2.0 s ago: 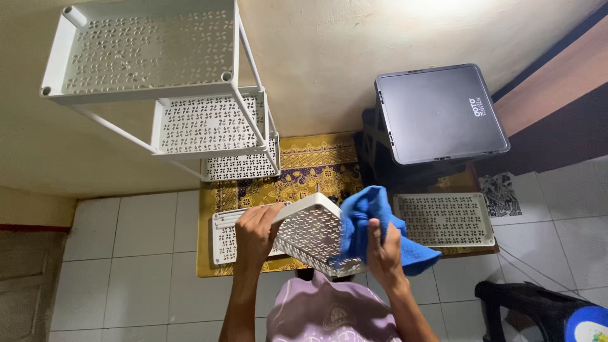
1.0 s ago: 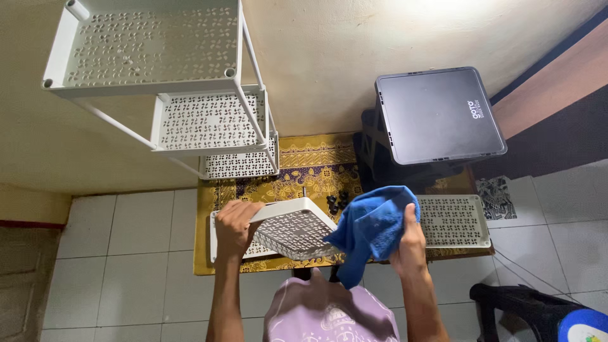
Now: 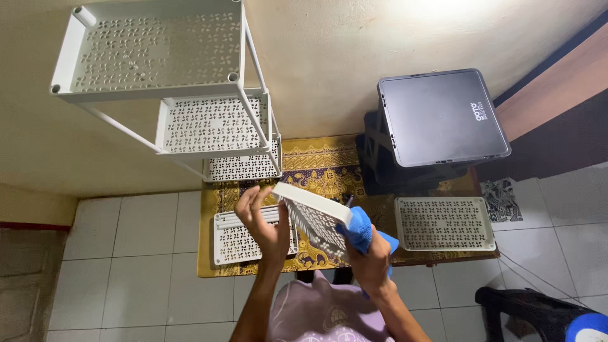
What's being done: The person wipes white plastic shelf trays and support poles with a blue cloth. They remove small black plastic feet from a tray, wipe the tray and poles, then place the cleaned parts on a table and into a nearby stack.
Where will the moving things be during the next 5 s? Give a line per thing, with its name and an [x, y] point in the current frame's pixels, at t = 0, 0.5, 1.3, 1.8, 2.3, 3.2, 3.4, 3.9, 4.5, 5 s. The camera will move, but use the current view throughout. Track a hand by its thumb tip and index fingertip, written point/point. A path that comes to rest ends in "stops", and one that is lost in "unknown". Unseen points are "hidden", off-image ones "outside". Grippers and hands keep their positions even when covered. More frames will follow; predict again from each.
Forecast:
white perforated tray with black pegs: [316, 220] [315, 209] [317, 212] [312, 231] [320, 227] [327, 232] [325, 237] [322, 232] [312, 208] [297, 204]
blue cloth: [365, 235] [352, 238] [341, 229] [365, 216] [353, 224] [364, 235] [362, 237] [358, 225] [323, 232] [327, 238]
left hand: [283, 201]/[266, 188] [300, 223]/[303, 208] [300, 246]/[296, 222] [288, 262]/[291, 227] [294, 248]/[295, 230] [291, 239]/[304, 225] [293, 249]/[304, 234] [299, 247]/[309, 233] [290, 232]/[296, 225] [294, 228]/[303, 212]
right hand: [347, 235]/[353, 223] [334, 270]/[323, 243] [334, 243]/[326, 225] [350, 212]/[364, 189] [322, 226]/[325, 201] [342, 208]/[343, 191] [354, 196]/[353, 199] [359, 193]/[359, 185] [325, 234]/[317, 223] [318, 247]/[322, 247]

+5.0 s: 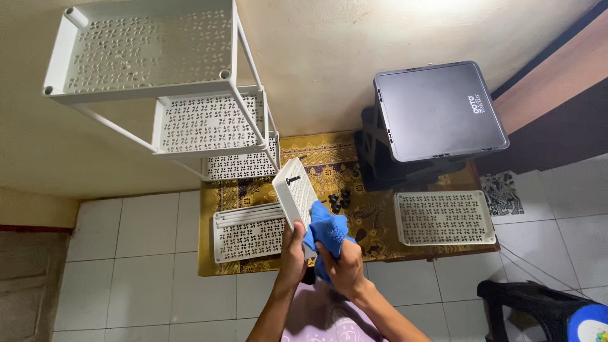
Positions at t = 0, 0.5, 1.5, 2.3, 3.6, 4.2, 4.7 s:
white perforated tray with black pegs: [297, 201] [305, 199] [311, 227] [284, 225] [296, 243] [289, 253] [253, 246]
blue cloth: [328, 235] [326, 241] [367, 211] [352, 242] [373, 231] [374, 224] [374, 224]
left hand: [294, 225]/[304, 209] [299, 222]/[308, 211] [276, 255]/[288, 235] [241, 262]/[252, 244] [241, 255]/[252, 243] [248, 244]/[255, 247] [213, 238]/[208, 235]
right hand: [319, 244]/[323, 244] [325, 257]/[327, 245] [356, 202]/[363, 195] [344, 234]/[344, 223] [368, 225]/[361, 222] [321, 236]/[315, 239] [281, 226]/[279, 228]

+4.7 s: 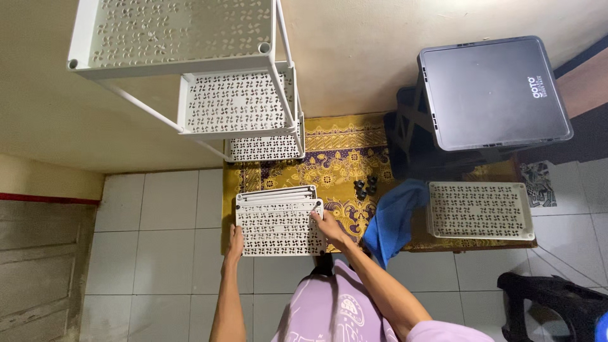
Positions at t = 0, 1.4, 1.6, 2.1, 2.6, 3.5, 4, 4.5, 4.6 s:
white perforated tray with black pegs: [279, 229] [283, 248] [271, 247] [283, 264] [285, 279] [239, 254] [234, 244] stops
small black plastic feet: [365, 188] [378, 188] [380, 184] [379, 185] [376, 184] [371, 187] [373, 190] [334, 204] [323, 206]
left hand: [239, 219]/[234, 216] [247, 222]/[254, 224] [249, 218]/[258, 219] [261, 244]/[272, 242] [275, 260]/[282, 260] [228, 236]/[237, 237] [231, 232]/[238, 232] [223, 233]/[233, 237] [225, 233]/[231, 237]
right hand: [309, 211]/[306, 213] [375, 210]/[366, 181] [377, 198]/[365, 177] [370, 193]/[373, 177] [367, 188]/[373, 177] [365, 189]/[374, 180] [368, 190]/[375, 185] [333, 199]/[335, 197] [320, 205]/[322, 200]

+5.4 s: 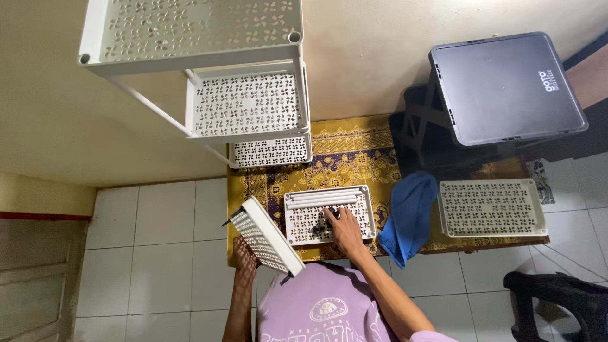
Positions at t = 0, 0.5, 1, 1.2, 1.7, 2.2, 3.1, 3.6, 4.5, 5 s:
white perforated tray with black pegs: [266, 237] [326, 226] [342, 207] [340, 215] [336, 217] [334, 215] [337, 216] [336, 217] [336, 213] [364, 200]
white perforated tray with poles: [328, 215] [328, 215] [328, 215] hidden hidden hidden hidden hidden hidden [360, 231]
left hand: [238, 231]/[252, 228] [273, 217]/[280, 221] [283, 212]/[288, 194] [294, 225]/[282, 202] [295, 232]/[290, 210] [293, 229]/[289, 211] [301, 229]/[290, 221] [298, 233]/[295, 226] [298, 233]/[296, 225] [313, 216]/[311, 209]
right hand: [341, 221]/[324, 203] [396, 213]/[378, 220] [403, 214]/[399, 207] [390, 223]/[387, 204] [381, 216]/[376, 200] [378, 212]/[373, 202] [380, 222]/[382, 213] [380, 228]/[381, 226] [374, 228]/[372, 222] [413, 223]/[404, 212]

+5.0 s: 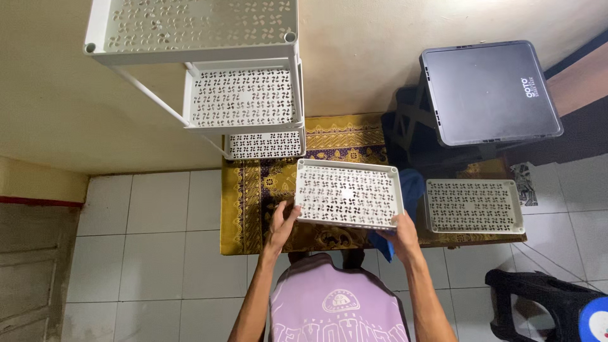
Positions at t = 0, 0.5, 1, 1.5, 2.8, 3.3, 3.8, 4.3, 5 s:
white perforated tray with black pegs: [348, 194] [364, 188] [366, 185] [374, 184] [398, 214] [488, 207] [503, 203] [508, 202] [509, 208]
white perforated tray with poles: [342, 224] [357, 218] [358, 217] [318, 186] hidden hidden hidden hidden hidden
left hand: [297, 208]/[297, 202] [317, 216]/[303, 190] [311, 212]/[307, 197] [318, 214]/[316, 202] [342, 237]/[337, 220] [341, 294]/[339, 299] [357, 319]/[359, 323] [400, 239]/[400, 231] [390, 242]/[393, 220]
right hand: [394, 217]/[386, 207] [414, 210]/[400, 204] [417, 207]/[401, 200] [422, 211]/[406, 201] [399, 242]/[395, 236] [482, 235]/[478, 227] [499, 229]/[494, 220] [506, 224]/[502, 221] [507, 226]/[513, 234]

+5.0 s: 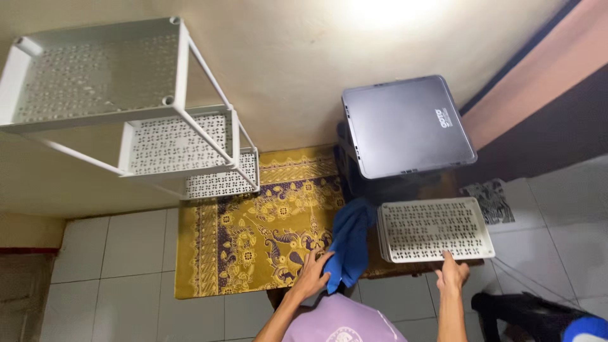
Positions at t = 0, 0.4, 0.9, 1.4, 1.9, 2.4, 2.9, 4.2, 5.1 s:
white perforated tray with black pegs: [436, 230] [423, 230] [382, 241] stops
white two-tier shelf section: [131, 103] [131, 103] [131, 103] [143, 104] [178, 159] [254, 235] [271, 242] [271, 242] [224, 243]
left hand: [329, 275]/[331, 251] [255, 252]/[253, 237] [82, 187]/[60, 175] [35, 154]/[7, 130] outside/[22, 225] [158, 282]/[189, 263] [191, 276]/[212, 270] [205, 284]/[209, 269] [242, 271]/[236, 264]
right hand: [443, 247]/[453, 255] [434, 241]/[441, 251] [345, 238]/[343, 230] [155, 165]/[170, 118] [216, 265]/[236, 196] [316, 261]/[297, 265] [317, 266]/[306, 265] [321, 253]/[305, 251] [287, 257]/[278, 256]

